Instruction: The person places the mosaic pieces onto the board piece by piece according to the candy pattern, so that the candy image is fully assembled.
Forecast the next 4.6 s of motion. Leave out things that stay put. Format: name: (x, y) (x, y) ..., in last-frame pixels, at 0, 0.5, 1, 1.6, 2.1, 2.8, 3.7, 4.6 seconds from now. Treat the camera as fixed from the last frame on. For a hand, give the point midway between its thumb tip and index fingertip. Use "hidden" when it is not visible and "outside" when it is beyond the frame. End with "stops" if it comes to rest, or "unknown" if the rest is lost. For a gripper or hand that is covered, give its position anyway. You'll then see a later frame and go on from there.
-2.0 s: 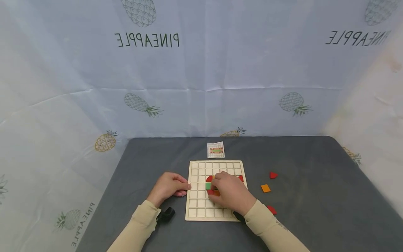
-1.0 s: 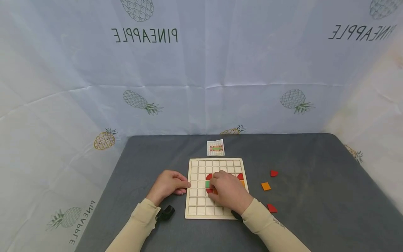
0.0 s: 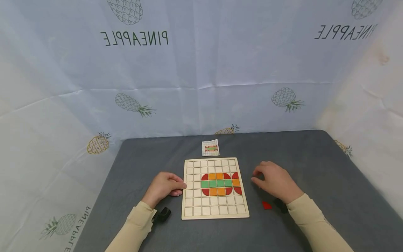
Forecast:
red quarter-circle tile: (267, 206) (267, 206) (267, 206) (267, 206) (259, 199) (206, 175) (196, 177) (196, 178)
right hand: (254, 182) (270, 193) (269, 211) (268, 213) (259, 204) (206, 180) (196, 181) (209, 178)

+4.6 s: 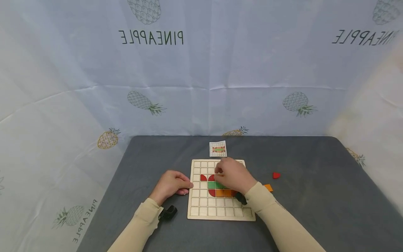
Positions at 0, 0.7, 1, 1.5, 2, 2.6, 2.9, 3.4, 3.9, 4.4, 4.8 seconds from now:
orange square tile: (269, 188) (268, 188) (269, 189) (250, 183) (215, 184) (204, 184) stops
right hand: (216, 179) (269, 192) (269, 194) (250, 187) (214, 187) (203, 187) (203, 188) (203, 188) (222, 187) (262, 182) (278, 179)

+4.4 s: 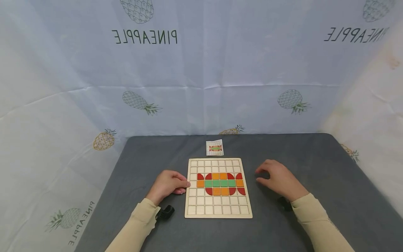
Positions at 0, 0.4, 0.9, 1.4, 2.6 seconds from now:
red quarter-circle tile: (272, 173) (272, 173) (272, 175) (265, 176) (200, 190)
right hand: (258, 180) (273, 177) (275, 178) (265, 179) (199, 194)

